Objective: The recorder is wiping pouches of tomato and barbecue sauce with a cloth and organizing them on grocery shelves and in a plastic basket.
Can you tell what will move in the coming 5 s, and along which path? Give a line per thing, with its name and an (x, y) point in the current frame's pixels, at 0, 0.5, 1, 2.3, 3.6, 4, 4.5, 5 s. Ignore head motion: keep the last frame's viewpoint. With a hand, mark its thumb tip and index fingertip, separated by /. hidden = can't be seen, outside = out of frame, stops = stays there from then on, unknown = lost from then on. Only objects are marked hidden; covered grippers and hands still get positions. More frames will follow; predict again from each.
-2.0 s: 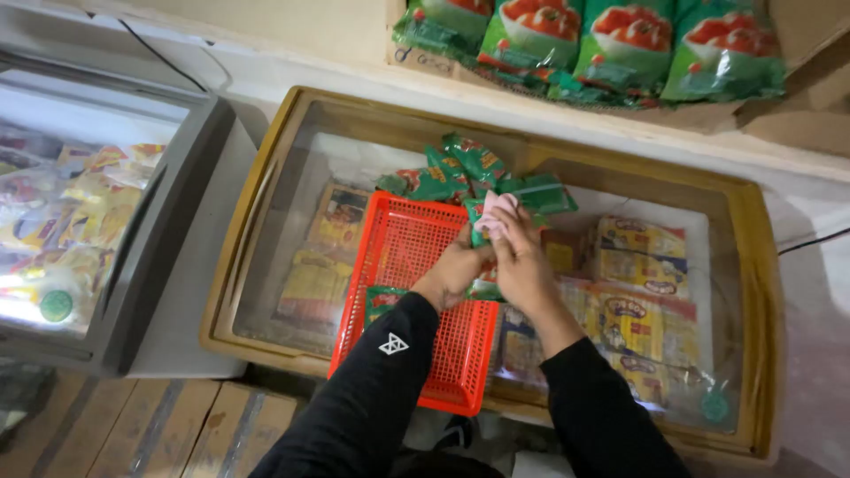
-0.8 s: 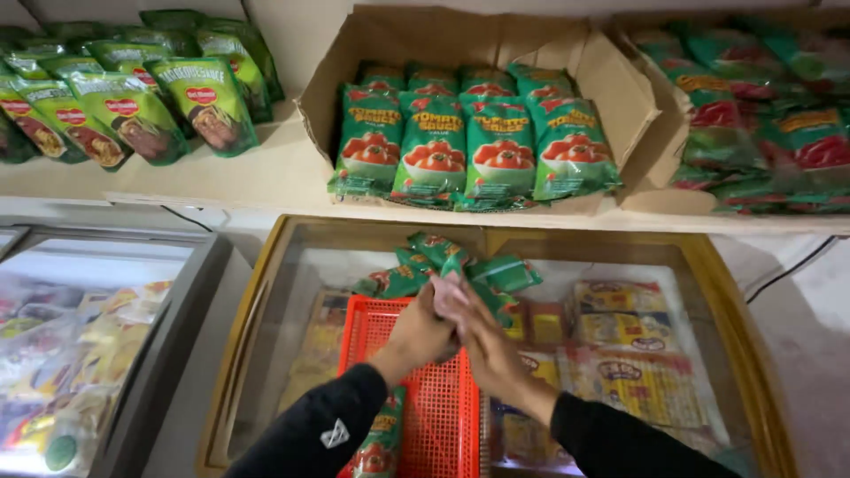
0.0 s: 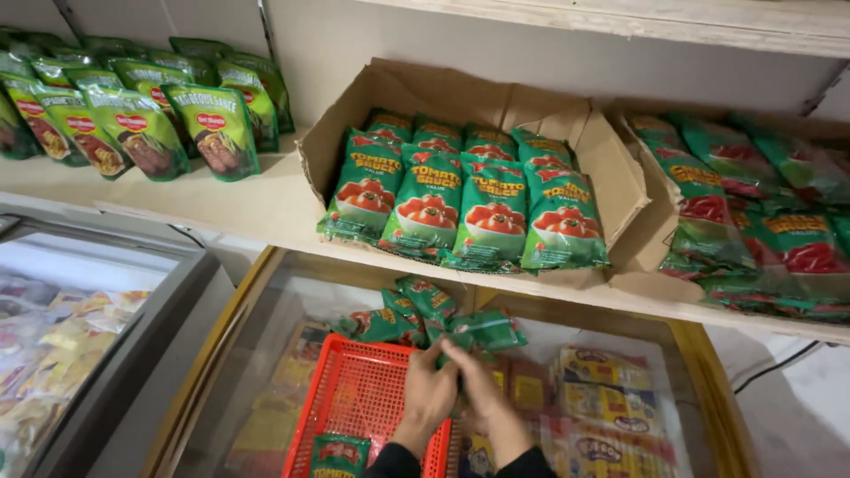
pink cloth: (429, 336) (426, 336) (462, 334) (418, 357) (401, 324) (374, 249) (348, 163) (351, 148)
green tomato sauce pouch: (448, 365) (460, 380) (480, 350) (451, 385) (430, 369) (417, 311) (398, 207) (388, 124)
left hand: (454, 359)/(442, 342) (440, 345)/(448, 355) (463, 352)/(460, 336) (433, 351)/(448, 386) (423, 323)/(410, 300) (385, 267)/(378, 229) (359, 167)/(362, 141) (364, 158)/(342, 127)
right hand: (443, 341)/(445, 345) (464, 350)/(450, 352) (496, 339)/(492, 341) (461, 336)/(443, 354) (431, 329)/(437, 330) (428, 270)/(415, 266) (416, 163)/(410, 174) (410, 87)/(405, 111)

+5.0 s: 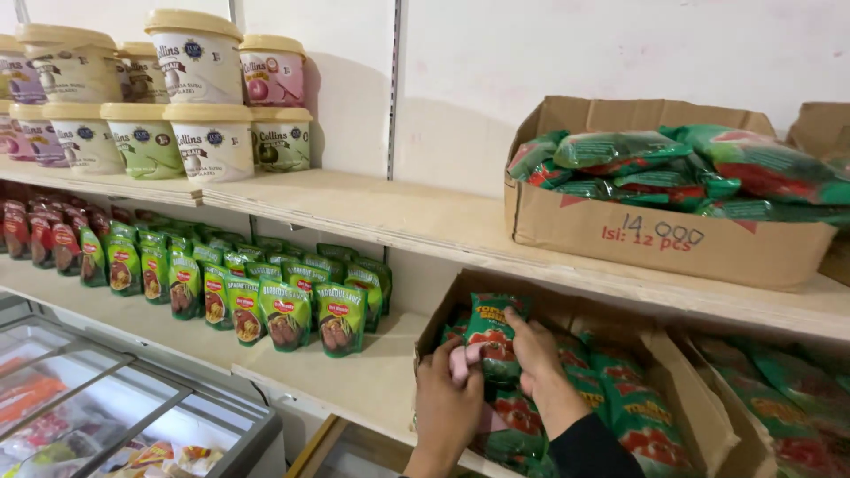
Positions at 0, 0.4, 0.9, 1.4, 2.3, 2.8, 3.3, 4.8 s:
pink cloth: (464, 361) (478, 361) (474, 362) (477, 374) (478, 390) outside outside hidden
green tomato sauce pouch: (493, 340) (474, 316) (463, 329) (463, 317) (480, 324) stops
left hand: (474, 372)/(458, 343) (474, 380)/(469, 351) (476, 382)/(455, 342) (481, 378)/(456, 344) (485, 410)/(486, 366) outside outside outside
right hand: (512, 312)/(503, 326) (492, 293)/(484, 303) (471, 317)/(479, 305) (456, 329)/(453, 322) (487, 376)/(483, 338) outside outside outside

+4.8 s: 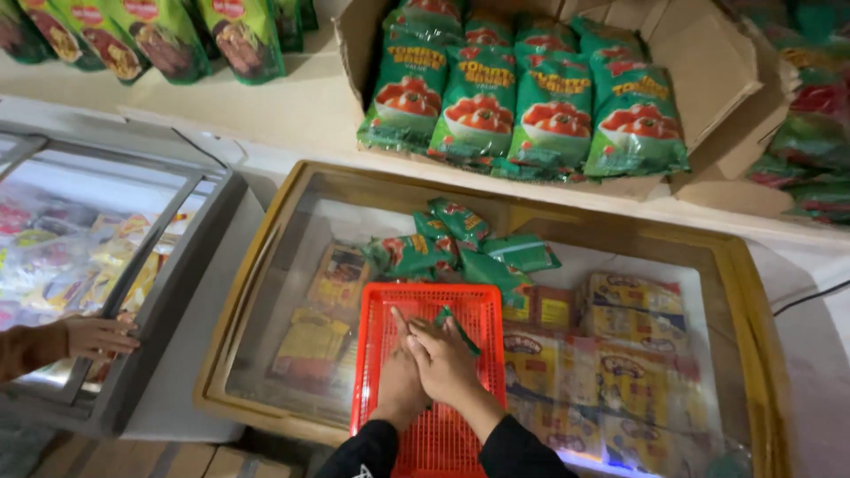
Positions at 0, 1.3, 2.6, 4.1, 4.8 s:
pink cloth: hidden (474, 374) (477, 322) (468, 157) (483, 125)
green tomato sauce pouch: (454, 333) (459, 338) (484, 326) (490, 121) (489, 7)
left hand: (430, 359)/(398, 317) (445, 312)/(462, 323) (463, 295)/(459, 287) (455, 86)/(442, 67) (481, 91)/(452, 14)
right hand: (411, 343)/(409, 324) (451, 338)/(447, 362) (489, 302)/(488, 318) (512, 89)/(503, 92) outside/(503, 6)

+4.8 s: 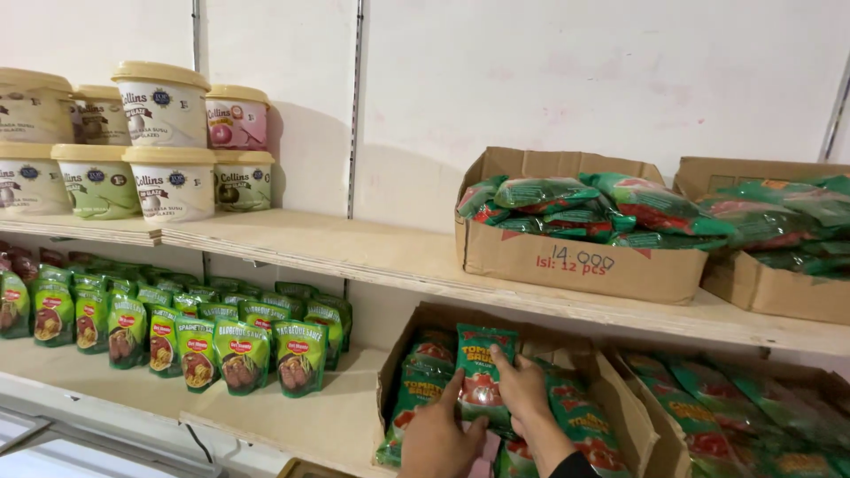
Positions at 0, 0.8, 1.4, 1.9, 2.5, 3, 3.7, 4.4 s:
pink cloth: (485, 454) (476, 431) (483, 463) outside outside outside outside outside
green tomato sauce pouch: (483, 373) (471, 354) (480, 349) stops
left hand: (481, 427)/(460, 373) (473, 382)/(460, 353) (454, 393)/(464, 376) outside outside outside outside outside
right hand: (497, 351)/(491, 366) (468, 345)/(481, 340) (463, 388)/(461, 366) outside outside outside outside outside

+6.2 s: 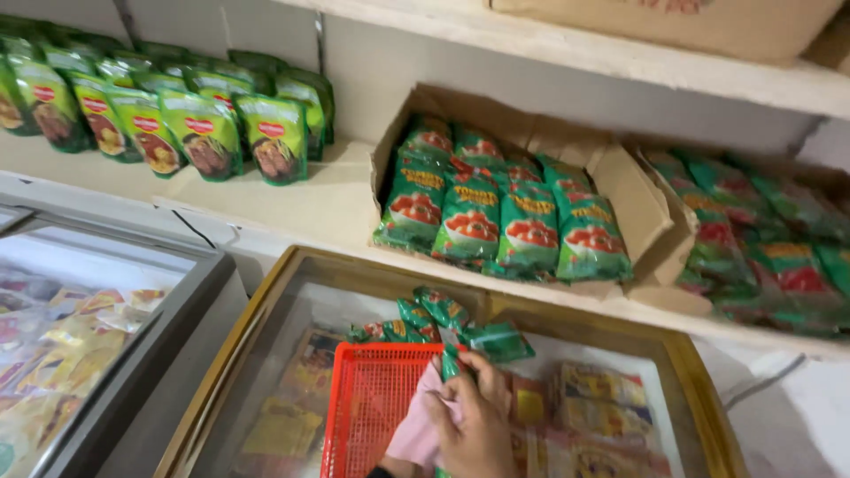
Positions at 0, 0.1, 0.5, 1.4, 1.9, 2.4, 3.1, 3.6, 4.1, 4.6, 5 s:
pink cloth: (421, 422) (415, 410) (477, 401) hidden hidden hidden hidden (472, 327) hidden hidden hidden
green tomato sauce pouch: (452, 385) (458, 401) (460, 413) (489, 390) (528, 422) (533, 425) (525, 399) (497, 424) (493, 372) (498, 348) (519, 277)
right hand: (427, 402)/(446, 397) (454, 391)/(462, 390) (471, 368)/(456, 331) (482, 386)/(481, 359) (538, 377)/(497, 376) (533, 405)/(511, 395) (528, 395)/(508, 399) (499, 416)/(488, 412) (521, 374)/(511, 372) (506, 349)/(501, 351) (534, 268)/(524, 277)

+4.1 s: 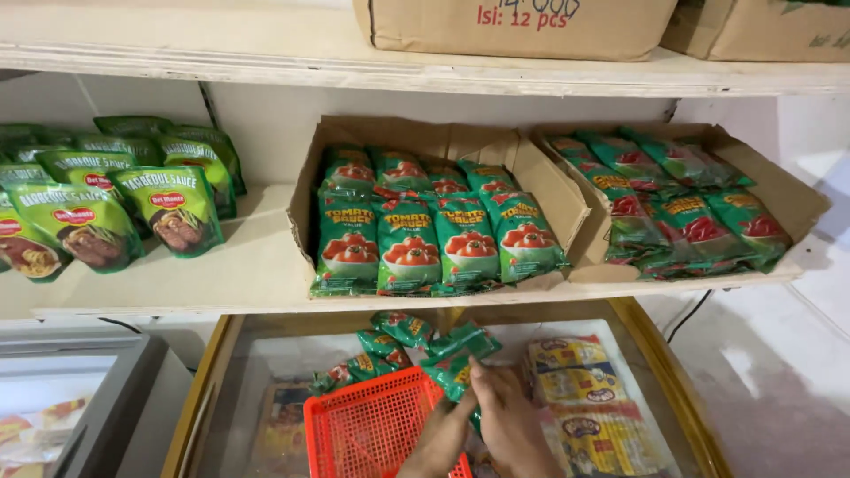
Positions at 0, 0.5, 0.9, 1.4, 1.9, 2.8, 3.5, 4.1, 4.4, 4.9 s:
pink cloth: hidden hidden hidden hidden (458, 254) (456, 257) (459, 255) (453, 257) (448, 269) (438, 279)
green tomato sauce pouch: (458, 388) (458, 364) (461, 296) (463, 222) (442, 171) (419, 167) (431, 164) (433, 173) stops
left hand: (476, 393)/(471, 393) (443, 345)/(441, 332) (444, 279)/(434, 278) (438, 213)/(424, 209) (434, 232)/(422, 214) (439, 237)/(427, 220) (439, 236)/(427, 220) (429, 224)/(425, 217) (431, 229)/(425, 219) (445, 274)/(445, 249)
right hand: (484, 377)/(475, 375) (466, 355)/(462, 357) (473, 277)/(466, 284) (473, 200)/(480, 215) (445, 155)/(450, 171) (411, 183)/(420, 159) (423, 185)/(421, 165) (436, 196)/(431, 168) (439, 225)/(432, 193) (454, 276)/(441, 239)

